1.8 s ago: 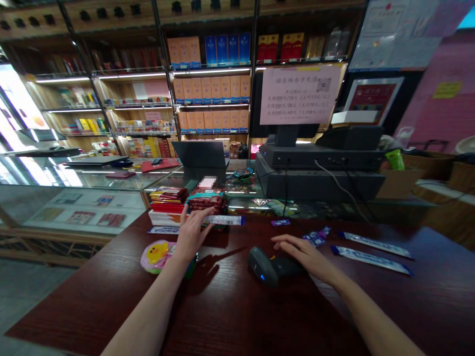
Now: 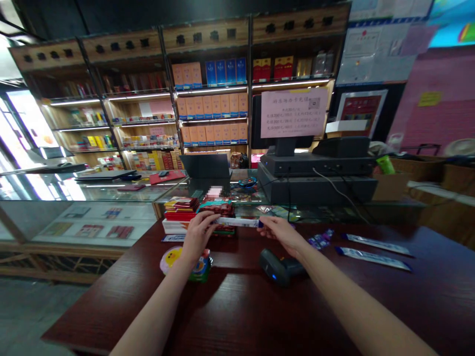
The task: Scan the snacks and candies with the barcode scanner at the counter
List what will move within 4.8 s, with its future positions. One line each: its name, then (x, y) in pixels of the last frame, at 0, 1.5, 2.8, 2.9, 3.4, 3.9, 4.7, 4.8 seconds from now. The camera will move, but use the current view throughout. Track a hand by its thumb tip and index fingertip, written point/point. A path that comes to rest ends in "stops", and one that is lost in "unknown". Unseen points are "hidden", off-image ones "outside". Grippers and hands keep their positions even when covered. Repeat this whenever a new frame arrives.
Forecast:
long white and blue snack packet: (237, 222) (180, 241) (181, 237) stops
left hand: (216, 224)/(219, 216) (157, 249)/(162, 249) (163, 246)/(166, 235) (163, 246)/(166, 235) (160, 246)/(165, 237) (161, 240)/(167, 231) (224, 226)/(228, 223) (233, 225)/(238, 222)
right hand: (258, 218)/(257, 225) (200, 248)/(196, 245) (197, 248)/(192, 246) (196, 247)/(191, 246) (203, 242)/(192, 242) (213, 236)/(200, 238) (268, 234)/(253, 233) (277, 234)/(262, 233)

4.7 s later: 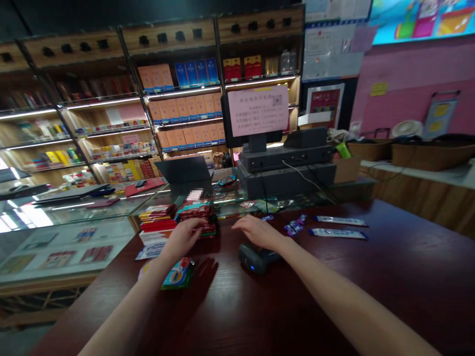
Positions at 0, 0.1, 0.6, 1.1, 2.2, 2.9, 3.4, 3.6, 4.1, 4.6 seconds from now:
long white and blue snack packet: (341, 221) (341, 221) (341, 221) (341, 221) (317, 224) (298, 224) (280, 225) (272, 222) (251, 222) (248, 227)
left hand: (201, 228)/(207, 225) (210, 226)/(216, 223) (254, 220)/(260, 219) (284, 221)/(291, 220) (316, 224)/(319, 211) (292, 218)/(298, 211) (265, 221)/(270, 213) (254, 223)/(258, 213) (230, 224)/(232, 219) (228, 233)/(227, 219)
right hand: (245, 229)/(232, 230) (254, 227)/(241, 228) (294, 223)/(282, 222) (330, 221)/(319, 217) (332, 220)/(324, 215) (313, 225)/(305, 212) (298, 229)/(289, 216) (292, 224)/(285, 215) (264, 215)/(264, 218) (259, 217)/(261, 221)

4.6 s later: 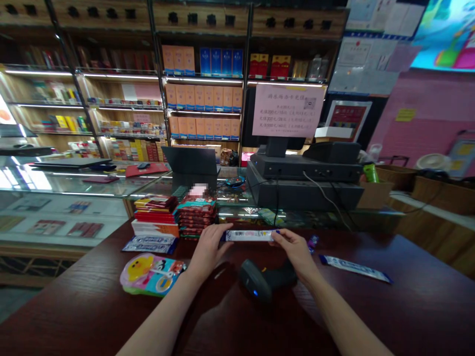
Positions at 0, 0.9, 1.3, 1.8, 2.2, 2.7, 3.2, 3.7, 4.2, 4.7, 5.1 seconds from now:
black handheld barcode scanner: (263, 280) (263, 280) (263, 280) (261, 279) (263, 267) (266, 261) (265, 267) (264, 275) stops
long white and blue snack packet: (249, 235) (247, 241) (245, 238) (234, 228) (234, 229) (233, 230) (233, 230) (234, 230) (243, 233) (242, 232) (238, 226)
left hand: (230, 242)/(232, 226) (228, 243)/(231, 233) (226, 239)/(230, 232) (218, 233)/(219, 224) (216, 232)/(219, 223) (214, 232)/(219, 223) (214, 232)/(218, 223) (215, 231)/(217, 222) (221, 233)/(223, 224) (219, 234)/(223, 224) (215, 228)/(221, 217)
right hand: (272, 233)/(270, 237) (271, 239)/(267, 234) (279, 260)/(270, 244) (280, 294)/(262, 266) (279, 279)/(264, 257) (278, 276)/(266, 255) (279, 282)/(264, 258) (278, 290)/(262, 261) (272, 230)/(265, 232) (261, 226)/(260, 235) (259, 225)/(257, 231)

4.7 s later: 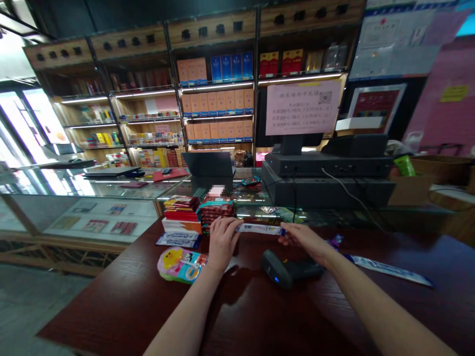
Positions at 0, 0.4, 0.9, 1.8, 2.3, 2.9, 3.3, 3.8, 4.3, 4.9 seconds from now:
long white and blue snack packet: (260, 228) (256, 223) (231, 222) (177, 236) stops
left hand: (238, 230)/(242, 221) (235, 225)/(240, 215) (207, 220)/(214, 217) (158, 237)/(163, 232) (159, 243)/(163, 236) (156, 243)/(161, 237) (156, 245)/(161, 239) (155, 246)/(161, 240) (148, 243)/(156, 234) (164, 231)/(172, 226)
right hand: (279, 223)/(278, 232) (276, 222)/(274, 228) (252, 225)/(251, 228) (196, 241)/(197, 239) (195, 244)/(193, 240) (191, 245)/(190, 243) (191, 248)/(190, 244) (190, 245)/(189, 243) (207, 241)/(202, 241) (246, 236)/(239, 234)

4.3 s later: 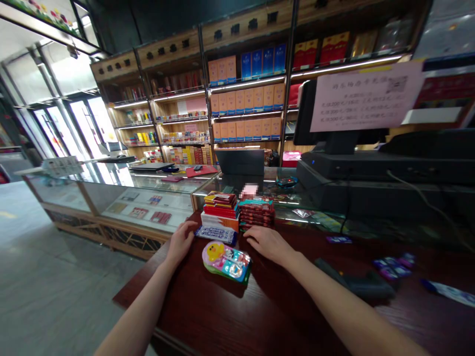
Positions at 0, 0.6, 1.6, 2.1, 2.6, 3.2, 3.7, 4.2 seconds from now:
long white and blue snack packet: (453, 294) (453, 294) (453, 294) (453, 294) (453, 294) (449, 294) (450, 295) (431, 278)
left hand: (191, 234)/(197, 226) (208, 224)/(214, 220) (300, 229)/(305, 214) (347, 245)/(356, 232) (397, 265)/(409, 254) (446, 297)/(453, 282) (447, 288)/(446, 285) (420, 264)/(428, 259)
right hand: (250, 239)/(243, 238) (294, 240)/(284, 236) (377, 251)/(365, 240) (425, 264)/(412, 251) (461, 285)/(440, 269) outside/(451, 277) (474, 305)/(450, 278) outside/(448, 273)

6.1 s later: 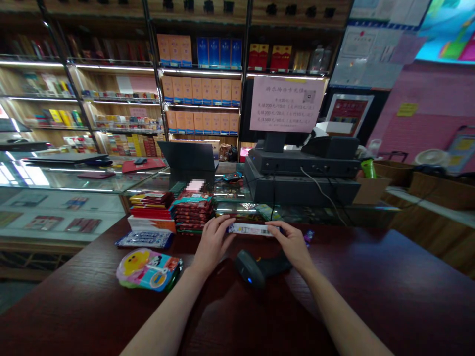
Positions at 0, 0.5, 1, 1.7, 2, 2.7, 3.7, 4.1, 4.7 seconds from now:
black handheld barcode scanner: (259, 269) (259, 269) (259, 269) (259, 269) (256, 268) (258, 254) (259, 249) (258, 260) (261, 263)
long white and blue snack packet: (250, 229) (251, 233) (251, 231) (236, 220) (235, 219) (231, 219) (235, 221) stops
left hand: (231, 234)/(234, 220) (236, 240)/(240, 223) (233, 236)/(236, 224) (215, 226)/(218, 216) stops
right hand: (269, 226)/(266, 225) (263, 229)/(259, 228) (266, 229)/(262, 226) (279, 252)/(273, 243) (277, 282)/(263, 248) (274, 265)/(261, 245) (273, 264)/(264, 245) (276, 275)/(263, 253) (274, 265)/(266, 245)

